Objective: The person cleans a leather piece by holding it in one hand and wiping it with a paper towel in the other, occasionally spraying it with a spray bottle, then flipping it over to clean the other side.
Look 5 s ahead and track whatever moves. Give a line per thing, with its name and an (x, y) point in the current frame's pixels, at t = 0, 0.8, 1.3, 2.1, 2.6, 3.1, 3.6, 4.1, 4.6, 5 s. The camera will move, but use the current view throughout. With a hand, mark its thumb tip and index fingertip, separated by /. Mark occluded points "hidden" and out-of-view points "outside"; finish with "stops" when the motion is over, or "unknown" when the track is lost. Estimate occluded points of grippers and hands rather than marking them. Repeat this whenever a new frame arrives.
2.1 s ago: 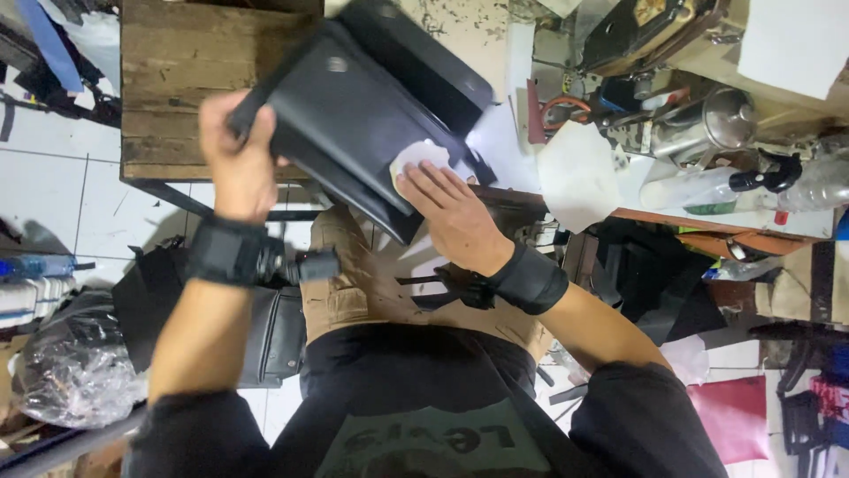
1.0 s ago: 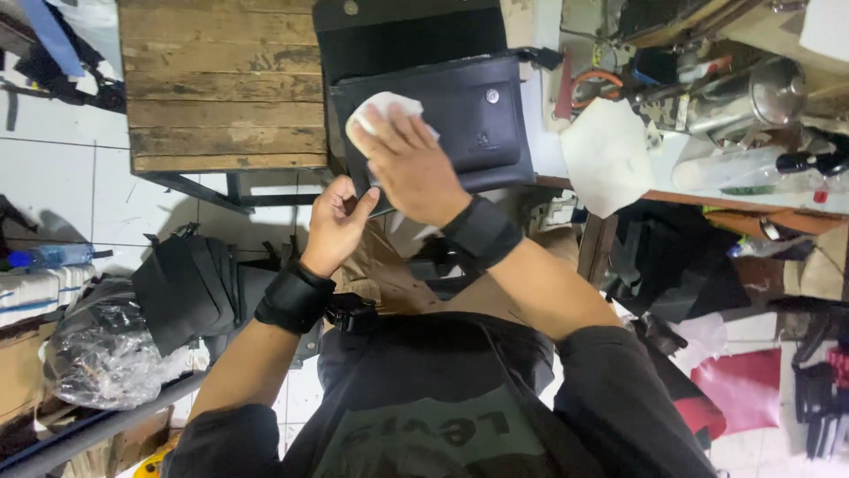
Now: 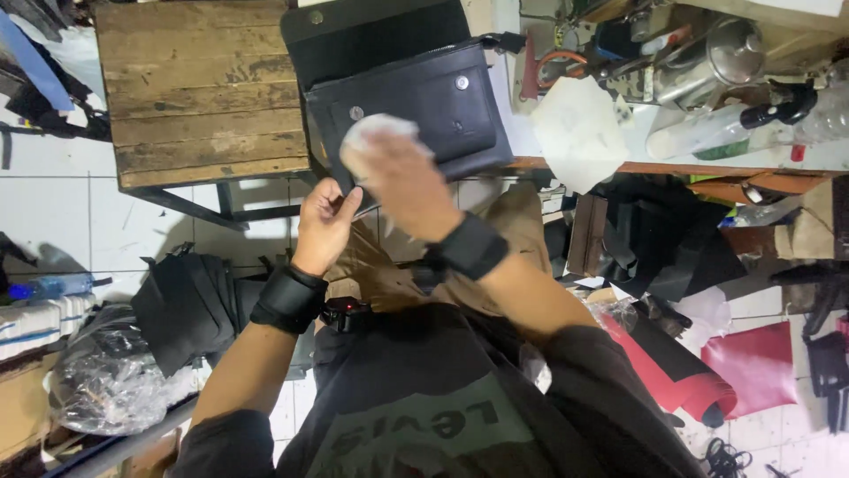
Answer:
black leather clutch bag: (402, 101) (396, 118) (411, 119) (412, 120) (401, 118) (402, 115) (406, 113) (401, 100) (394, 123) (405, 125)
folded white paper towel: (378, 143) (337, 160) (376, 175) (405, 197) (489, 165) (475, 172) (418, 190) (443, 187) (368, 238) (357, 208)
left hand: (360, 191)/(342, 206) (351, 203)/(352, 200) (322, 195)/(352, 189) (336, 194)/(355, 197) (337, 198)/(346, 191) (337, 198)/(346, 192) (350, 196)/(355, 202) (353, 192)/(366, 183) (365, 227)/(367, 220) (375, 245)/(373, 223)
right hand: (377, 182)/(353, 144) (341, 199)/(323, 175) (383, 220)/(353, 193) (390, 224)/(388, 207) (494, 174)/(488, 155) (466, 189)/(451, 170) (412, 217)/(401, 203) (461, 168)/(456, 158) (384, 236)/(359, 222) (375, 219)/(347, 198)

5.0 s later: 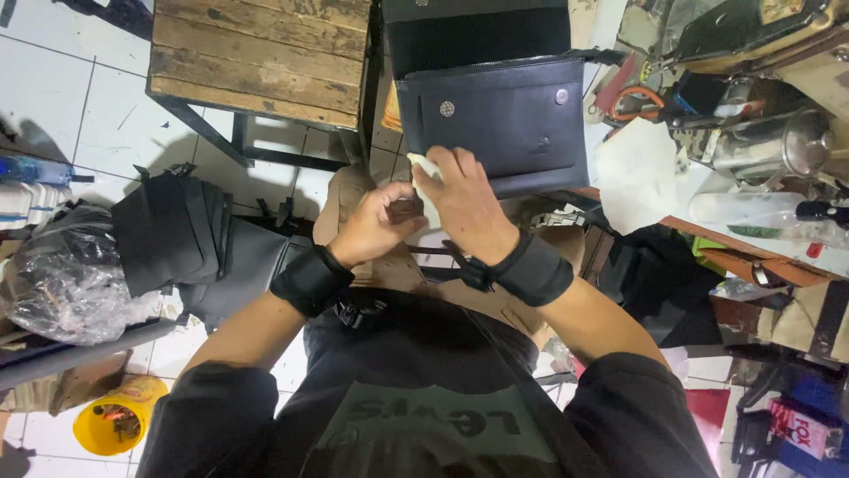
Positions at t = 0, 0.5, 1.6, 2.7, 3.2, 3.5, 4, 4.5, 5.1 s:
black leather clutch bag: (491, 109) (493, 110) (589, 75) (430, 79) (431, 82) (440, 71) (448, 75) (453, 97) (443, 76)
folded white paper towel: (424, 179) (481, 194) (569, 166) (561, 50) (416, 102) (359, 133) (420, 68) (516, 121) (797, 253)
left hand: (424, 221)/(427, 199) (428, 206)/(436, 187) (482, 125)/(496, 117) (320, 87)/(312, 87) (328, 95)/(325, 101) (332, 98)/(320, 114) (343, 100)/(337, 113) (353, 88)/(342, 106) (329, 84)/(326, 92)
right hand: (439, 195)/(418, 167) (493, 220)/(476, 194) (546, 134)/(528, 110) (580, 62)/(568, 20) (435, 145)/(419, 106) (401, 170)/(378, 146) (421, 131)/(412, 80) (512, 172)/(504, 164) (760, 216)/(823, 228)

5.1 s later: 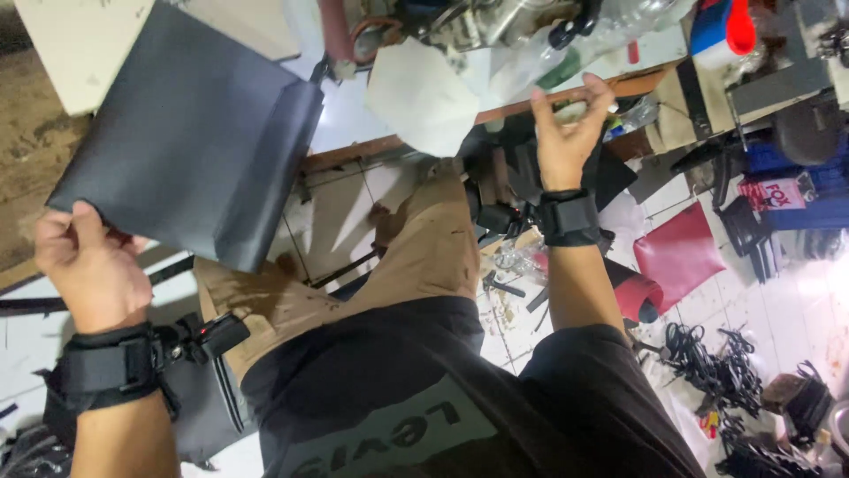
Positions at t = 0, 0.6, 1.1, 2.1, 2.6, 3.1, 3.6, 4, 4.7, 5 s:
black leather clutch bag: (199, 139) (193, 147) (193, 157) (191, 149) (199, 149) (194, 142) (202, 150) (191, 147) (162, 167) (164, 164)
folded white paper towel: (573, 112) (517, 110) (455, 107) hidden hidden (510, 105) (250, 192) (211, 195) (202, 57) (86, 142)
translucent spray bottle with black trigger: (533, 60) (537, 79) (406, 209) (526, 66) (533, 68) stops
left hand: (81, 215)/(84, 223) (70, 209)/(68, 219) (79, 205)/(80, 198) (82, 225)/(78, 232) (87, 222)/(83, 229) (86, 209)/(80, 217) (94, 205)/(98, 206) (91, 205)/(94, 204) (82, 211)/(89, 214) (72, 220)/(97, 206)
right hand: (534, 97)/(584, 76) (573, 42)/(604, 17) (374, 173)/(369, 158) (544, 19)/outside (542, 32)/outside (508, 100)/(536, 82) (274, 216)/(235, 197) (265, 200)/(201, 185) (229, 95)/(192, 52) (137, 175)/(84, 152)

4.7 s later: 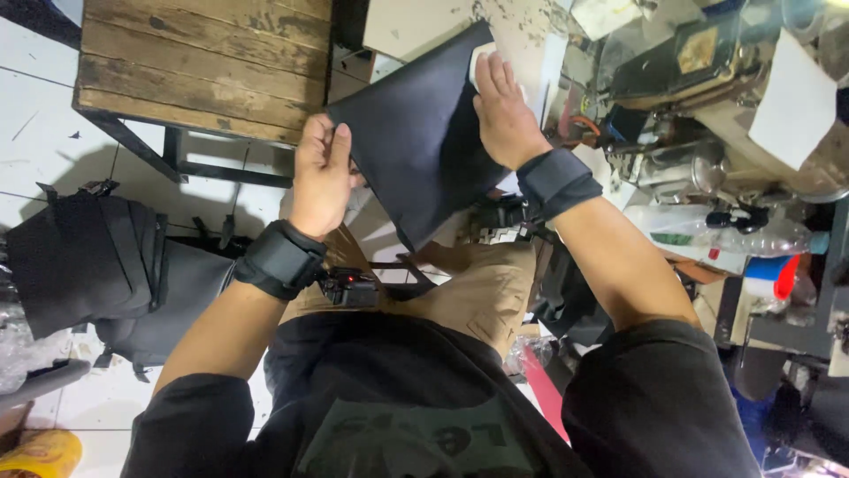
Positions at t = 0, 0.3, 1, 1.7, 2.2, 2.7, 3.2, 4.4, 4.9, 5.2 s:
folded white paper towel: (491, 69) (390, 79) (466, 96) (477, 153) (465, 170) (404, 213) (388, 178) (476, 149) (480, 135) (474, 112)
left hand: (345, 124)/(346, 129) (328, 125)/(348, 124) (339, 132)/(346, 120) (349, 135)/(351, 117) (352, 135)/(353, 115) (350, 137)/(349, 118) (304, 123)/(341, 116) (358, 133)/(348, 98) stops
right hand: (481, 104)/(481, 58) (392, 121)/(370, 80) (455, 152)/(443, 120) (489, 184)/(476, 152) (476, 197)/(460, 168) (431, 233)/(407, 213) (408, 224)/(355, 198) (484, 184)/(474, 144) (488, 166)/(474, 124) (473, 145)/(460, 103)

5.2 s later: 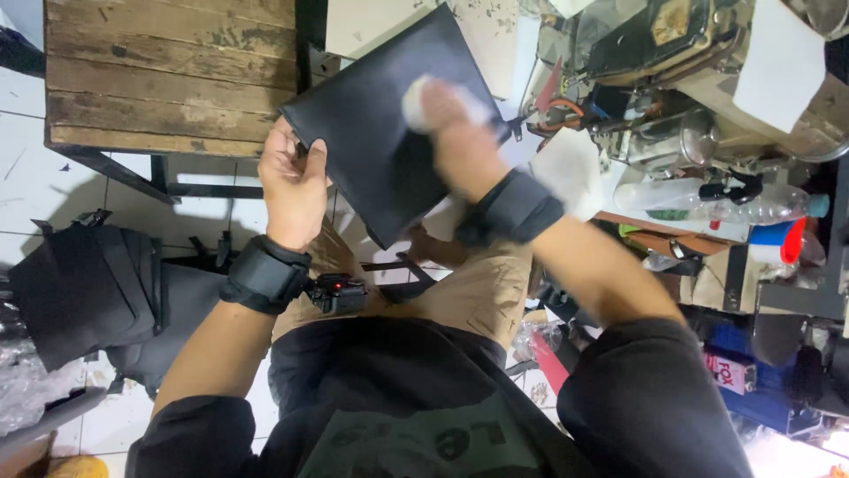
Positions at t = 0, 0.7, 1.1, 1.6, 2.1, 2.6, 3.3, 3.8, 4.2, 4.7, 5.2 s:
black leather clutch bag: (395, 122) (404, 117) (397, 125) (406, 130) (414, 127) (423, 123) (466, 96) (443, 89) (444, 100) (444, 114) (444, 129)
folded white paper towel: (438, 105) (359, 100) (463, 132) (398, 195) (431, 165) (486, 145) (512, 51) (393, 128) (381, 112) (418, 113) (398, 138)
left hand: (321, 142)/(308, 109) (321, 142)/(305, 106) (322, 144)/(303, 107) (332, 152)/(314, 120) (328, 151)/(325, 126) (337, 142)/(334, 124) (426, 140)/(411, 76) (396, 163)/(383, 113) (382, 184)/(377, 134) (396, 197)/(370, 97) (388, 196)/(375, 113)
right hand: (442, 139)/(423, 97) (369, 133)/(331, 95) (469, 164)/(449, 119) (389, 267)/(367, 201) (402, 213)/(401, 158) (483, 168)/(468, 144) (521, 64)/(509, 46) (393, 152)/(370, 112) (387, 144)/(345, 116) (397, 171)/(382, 124) (402, 159)/(397, 111)

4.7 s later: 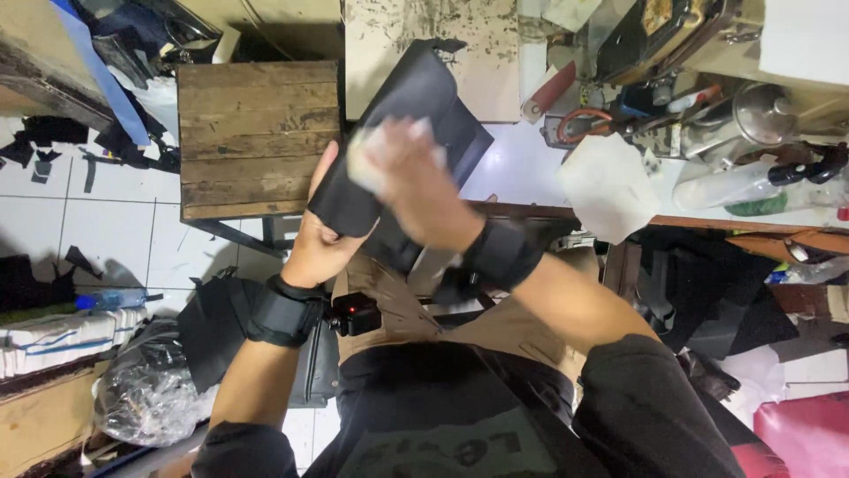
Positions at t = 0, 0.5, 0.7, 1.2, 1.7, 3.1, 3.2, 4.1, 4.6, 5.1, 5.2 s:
black leather clutch bag: (405, 149) (410, 162) (410, 170) (410, 162) (438, 171) (413, 190) (415, 191) (415, 188) (410, 194) (400, 193) (402, 189)
folded white paper towel: (389, 153) (373, 176) (391, 117) (383, 194) (417, 132) (418, 169) (440, 135) (435, 152) (431, 149) (430, 110) (428, 139)
left hand: (375, 228)/(333, 147) (371, 228)/(341, 159) (372, 238)/(347, 171) (368, 238)/(337, 167) (381, 254)/(371, 190) (361, 228)/(356, 198) (361, 233)/(360, 200) (368, 232)/(356, 189) (375, 233)/(358, 185) (370, 229)/(339, 182) (370, 224)/(339, 180)
right hand: (381, 205)/(354, 167) (381, 194)/(367, 154) (390, 153)/(372, 116) (385, 229)/(366, 193) (417, 143)/(393, 122) (415, 196)/(401, 166) (446, 158)/(440, 122) (438, 197)/(408, 172) (445, 175)/(424, 146) (430, 130)/(421, 97) (436, 173)/(421, 143)

